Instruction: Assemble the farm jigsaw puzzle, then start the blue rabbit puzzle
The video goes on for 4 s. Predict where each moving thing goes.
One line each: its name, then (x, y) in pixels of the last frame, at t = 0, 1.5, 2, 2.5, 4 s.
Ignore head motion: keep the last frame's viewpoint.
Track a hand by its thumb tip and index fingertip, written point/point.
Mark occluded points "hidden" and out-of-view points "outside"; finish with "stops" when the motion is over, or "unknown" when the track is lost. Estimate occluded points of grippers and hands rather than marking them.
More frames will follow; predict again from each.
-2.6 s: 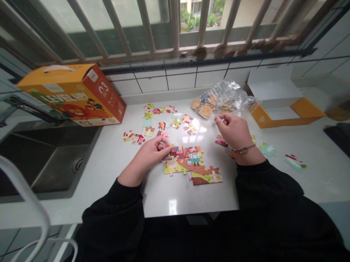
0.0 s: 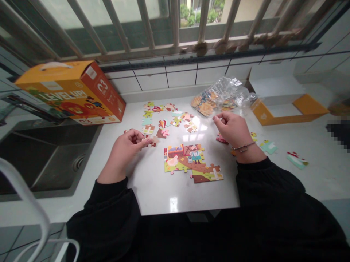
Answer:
pink spotted pig puzzle piece: (221, 139) (221, 139) (222, 143) (188, 178) (183, 181)
brown and cream puzzle piece: (151, 142) (143, 142) (136, 152) stops
left hand: (154, 139)/(144, 141) (145, 143)/(146, 145) (172, 155)/(166, 156) (171, 154)/(165, 156) (166, 150)/(162, 153)
right hand: (215, 119)/(216, 123) (238, 142)/(239, 139) (223, 144)/(225, 142) (195, 178)/(195, 173) (185, 189)/(181, 178)

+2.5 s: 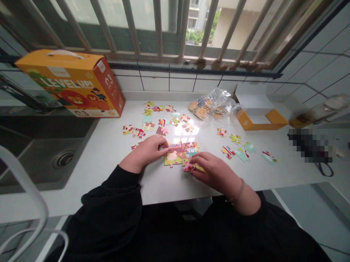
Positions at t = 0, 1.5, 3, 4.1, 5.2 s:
pink spotted pig puzzle piece: (189, 167) (182, 171) stops
brown corner puzzle piece with pink pig: (162, 131) (162, 131) (169, 143) (172, 170) (171, 171)
left hand: (171, 149)/(165, 151) (166, 144)/(162, 148) (171, 145)/(170, 147) (169, 168)/(169, 165) (170, 155)/(164, 157)
right hand: (193, 170)/(192, 165) (184, 179)/(180, 169) (201, 176)/(197, 169) (191, 182)/(185, 175) (181, 188)/(175, 172)

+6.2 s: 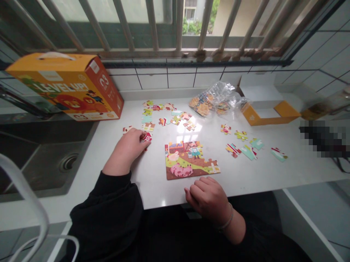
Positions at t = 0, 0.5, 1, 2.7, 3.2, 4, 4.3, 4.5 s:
red barn window puzzle piece: (146, 137) (155, 136) (156, 136) (153, 141) stops
red barn and green foliage puzzle piece: (157, 108) (157, 108) (157, 108) (157, 107) (176, 119) (193, 132) stops
left hand: (150, 142)/(146, 140) (153, 140)/(146, 135) (154, 141)/(148, 137) (156, 113)/(154, 109) (176, 118)/(174, 118) (186, 137)/(194, 139) stops
right hand: (187, 188)/(194, 198) (187, 188)/(194, 198) (187, 188)/(193, 197) (186, 189)/(193, 197) (196, 166)/(204, 176) (195, 127)/(190, 132) (198, 126)/(197, 129) (193, 134)/(190, 131)

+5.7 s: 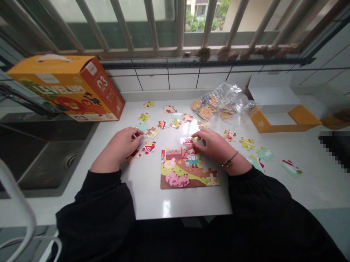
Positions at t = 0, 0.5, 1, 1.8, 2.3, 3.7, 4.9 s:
red barn window puzzle piece: (149, 148) (149, 146) (166, 140) (179, 138) (180, 138) (168, 142) (168, 142)
left hand: (144, 137)/(143, 138) (149, 152)/(145, 143) (171, 142)/(172, 137) (177, 140)/(177, 137) (175, 140)/(176, 140) (163, 143)/(163, 143) (169, 147)/(165, 145)
right hand: (193, 143)/(193, 139) (198, 138)/(197, 140) (194, 138)/(194, 140) (193, 139)/(192, 141) (190, 144)/(187, 141) (189, 146)/(186, 145) (189, 147)/(186, 145)

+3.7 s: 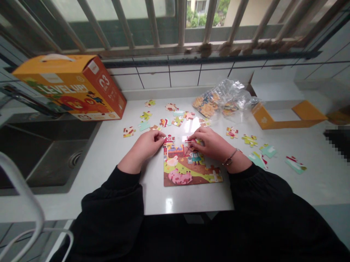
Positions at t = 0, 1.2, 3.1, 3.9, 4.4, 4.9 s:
left hand: (165, 140)/(165, 140) (171, 144)/(167, 142) (144, 132)/(141, 127) (180, 142)/(180, 137) (161, 125)/(162, 119) (166, 128)/(166, 119)
right hand: (191, 143)/(188, 142) (192, 144)/(188, 143) (233, 157)/(232, 160) (191, 133)/(189, 126) (220, 125)/(216, 129) (208, 125)/(207, 127)

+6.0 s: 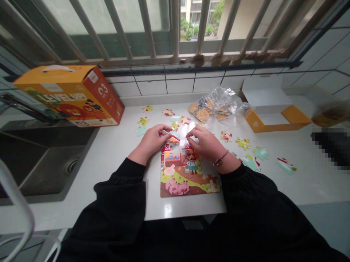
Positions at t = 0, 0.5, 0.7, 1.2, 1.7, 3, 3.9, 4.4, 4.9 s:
left hand: (171, 135)/(171, 132) (172, 138)/(172, 137) (171, 138)/(172, 137) (170, 140)/(171, 140) (169, 139)/(171, 139) (174, 139)/(176, 140) (174, 139)/(176, 140) (172, 138)/(173, 138) (171, 138)/(173, 136)
right hand: (189, 139)/(187, 140) (185, 147)/(178, 145) (184, 148)/(178, 146) (183, 149)/(177, 147) (183, 148)/(178, 147) (191, 139)/(186, 140) (189, 142)/(184, 144) (189, 143)/(182, 142) (187, 143)/(182, 139)

